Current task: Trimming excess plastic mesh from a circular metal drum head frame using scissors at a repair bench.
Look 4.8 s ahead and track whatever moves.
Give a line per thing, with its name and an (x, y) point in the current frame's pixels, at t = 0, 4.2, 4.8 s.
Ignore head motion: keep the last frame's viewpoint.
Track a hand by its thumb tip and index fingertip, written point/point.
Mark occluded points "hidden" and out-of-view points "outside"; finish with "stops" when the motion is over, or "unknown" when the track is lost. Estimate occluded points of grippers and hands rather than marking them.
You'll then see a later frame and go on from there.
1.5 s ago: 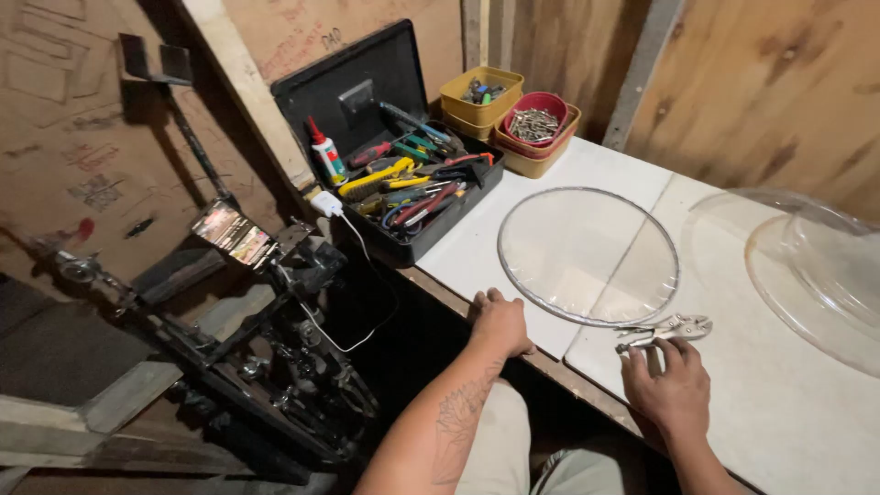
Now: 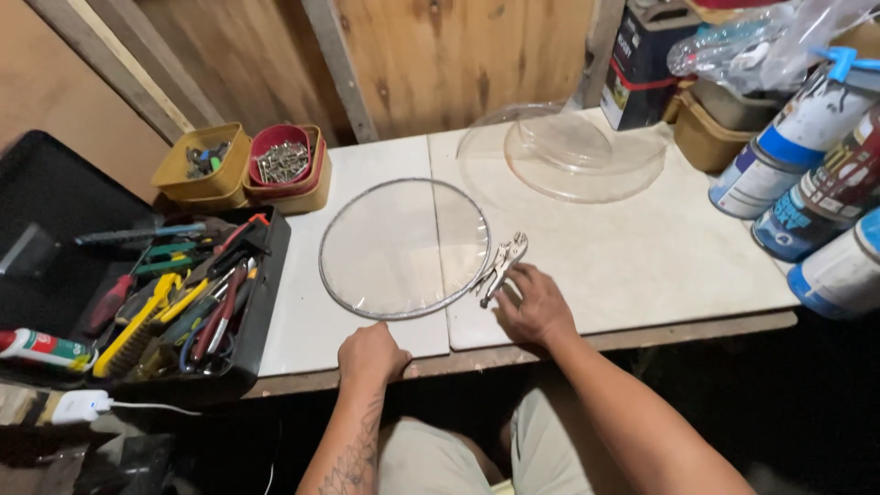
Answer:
left hand: (405, 357)/(381, 339) (388, 324)/(402, 313) (420, 318)/(422, 296)
right hand: (496, 295)/(505, 274) outside (489, 288)/(490, 271)

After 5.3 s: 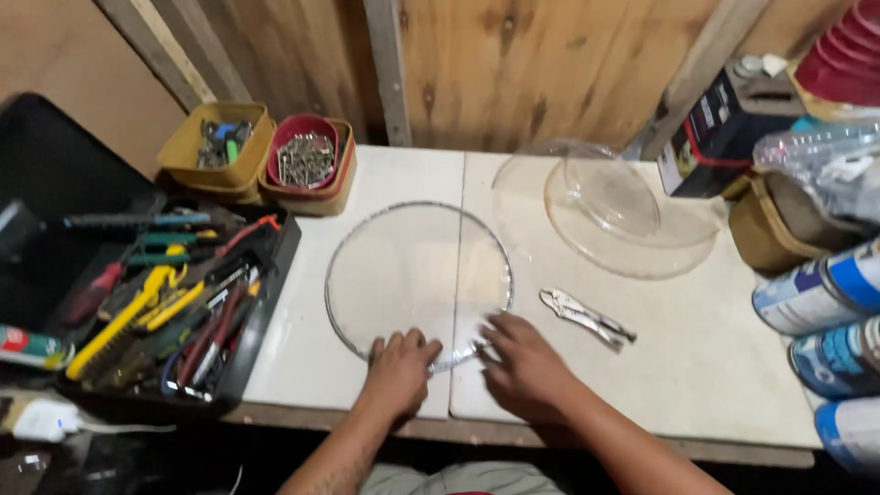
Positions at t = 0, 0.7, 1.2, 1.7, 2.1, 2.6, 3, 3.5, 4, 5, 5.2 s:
clear drum head with metal rim: (419, 286) (415, 289) (412, 291) (401, 308) (401, 308) (403, 311) (406, 308) (415, 317) (413, 323) (429, 328) (431, 322)
left hand: (423, 371)/(435, 354) (427, 368)/(437, 365) (436, 377)/(434, 375) (420, 397)/(413, 370) (413, 402)/(418, 381) (409, 402)/(408, 410) (411, 430)/(415, 411) (401, 417)/(405, 389) (414, 427)/(406, 417) (419, 402)/(419, 403) (413, 402)/(425, 390)
right hand: (483, 360)/(480, 326) (460, 368)/(478, 361) (460, 385)/(481, 380) (463, 376)/(480, 371) (433, 398)/(423, 369) (433, 395)/(441, 386) (436, 419)/(438, 392) (465, 391)/(463, 361) (434, 424)/(420, 393) (495, 384)/(485, 379) (495, 375)/(492, 366)

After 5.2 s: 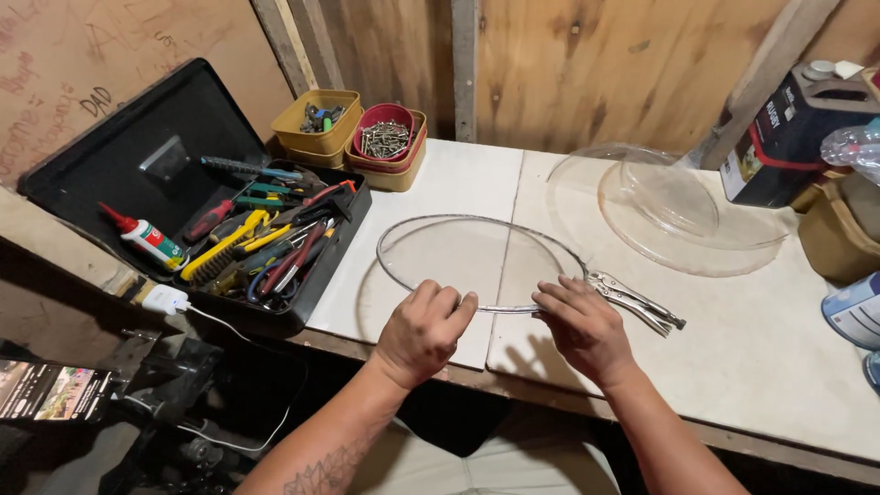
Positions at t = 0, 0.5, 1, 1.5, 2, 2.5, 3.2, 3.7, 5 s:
clear drum head with metal rim: (481, 263) (502, 282) (496, 294) (509, 298) (491, 288) (487, 291) (483, 297) (483, 291) (492, 283)
left hand: (458, 307)/(470, 302) (491, 364)/(513, 339) (456, 367)/(468, 351) (488, 380)/(488, 366) (494, 352)/(492, 358) (453, 372)/(453, 347) (464, 377)/(475, 376) (474, 378)/(479, 379) (457, 357)/(462, 338)
right hand: (537, 310)/(535, 301) (524, 348)/(517, 332) (541, 354)/(534, 346) (508, 375)/(524, 381) (524, 350)/(518, 354) (536, 350)/(533, 346) (509, 381)/(504, 364) (508, 382)/(506, 377) (527, 336)/(522, 338)

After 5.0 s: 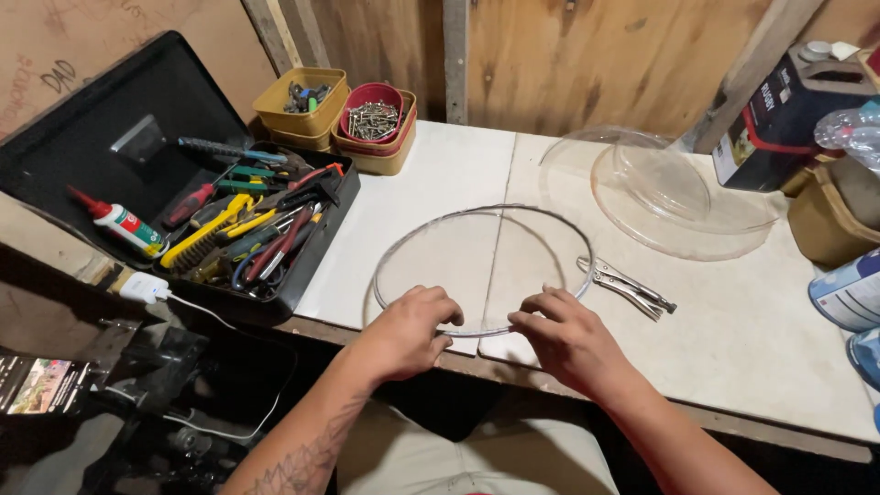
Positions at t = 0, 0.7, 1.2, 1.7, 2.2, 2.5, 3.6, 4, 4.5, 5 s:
clear drum head with metal rim: (484, 269) (476, 273) (477, 262) (484, 273) (460, 285) (454, 277) (477, 286) (472, 296) (474, 276) (469, 268)
left hand: (448, 344)/(453, 325) (467, 343)/(464, 341) (475, 326)/(475, 302) (452, 346)/(454, 329) (472, 363)/(470, 353) (466, 356)/(477, 350) (453, 360)/(455, 355) (449, 382)/(461, 368) (470, 371)/(467, 368) (469, 348)/(466, 349)
right hand: (520, 323)/(514, 325) (492, 342)/(483, 331) (500, 312)/(486, 308) (522, 331)/(518, 320) (496, 361)/(495, 357) (511, 353)/(496, 348) (488, 366)/(490, 363) (498, 388)/(495, 387) (496, 380)/(492, 371) (516, 354)/(504, 351)

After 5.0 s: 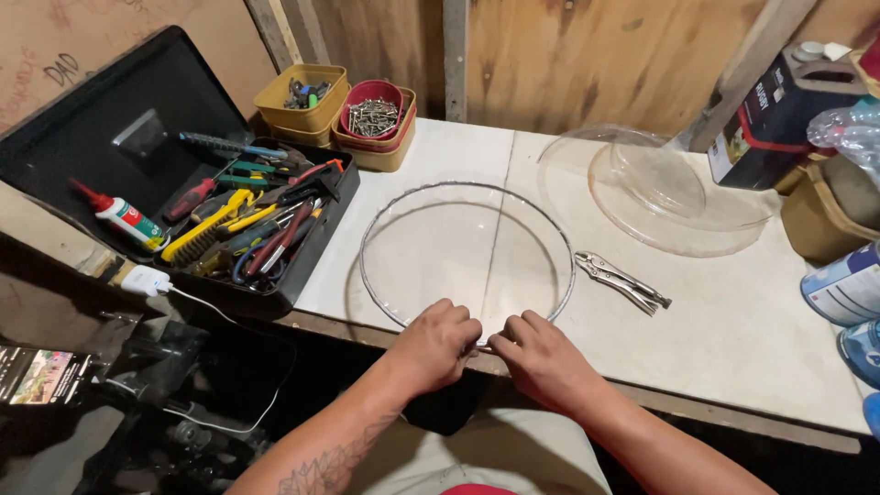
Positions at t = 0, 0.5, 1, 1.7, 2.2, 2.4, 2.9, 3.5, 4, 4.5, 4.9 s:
clear drum head with metal rim: (467, 264) (477, 263) (480, 268) (481, 268) (479, 269) (481, 277) (485, 273) (474, 265) (460, 278) (472, 264) (477, 248)
left hand: (468, 343)/(465, 343) (465, 337)/(463, 297) (465, 347)/(462, 325) (475, 335)/(470, 338) (449, 345)/(448, 325) (455, 354)/(458, 334) (461, 342)/(467, 341) (447, 341)/(454, 310) (469, 366)/(472, 344) (474, 340)/(468, 341) (467, 311)/(468, 324)
right hand: (514, 348)/(502, 345) (512, 315)/(508, 319) (503, 340)/(498, 325) (502, 338)/(504, 344) (514, 329)/(511, 328) (496, 356)/(490, 331) (510, 338)/(500, 350) (518, 320)/(516, 330) (489, 362)/(487, 347) (482, 336)/(491, 333) (493, 309)/(497, 314)

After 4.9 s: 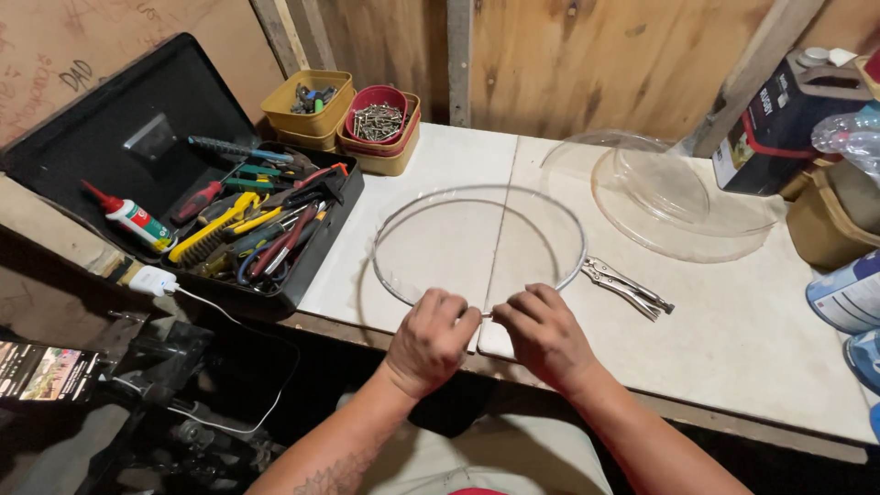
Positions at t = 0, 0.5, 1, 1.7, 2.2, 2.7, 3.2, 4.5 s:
clear drum head with metal rim: (478, 250) (475, 266) (487, 255) (461, 275) stops
dark-handled scissors: hidden hidden hidden hidden (258, 248) (258, 248) (258, 248) (275, 241)
left hand: (467, 313)/(467, 325) (449, 334)/(447, 317) (439, 296)/(449, 299) (435, 357)/(427, 330) (264, 260)/(263, 273) (259, 229)/(253, 228) (228, 232)/(212, 228) (280, 261)/(262, 251)
right hand: (492, 311)/(496, 316) (501, 331)/(496, 314) (512, 294)/(508, 297) (477, 362)/(476, 340) (532, 359)/(534, 344) (583, 368)/(584, 354) (599, 372)/(601, 361) (554, 354)/(558, 349)

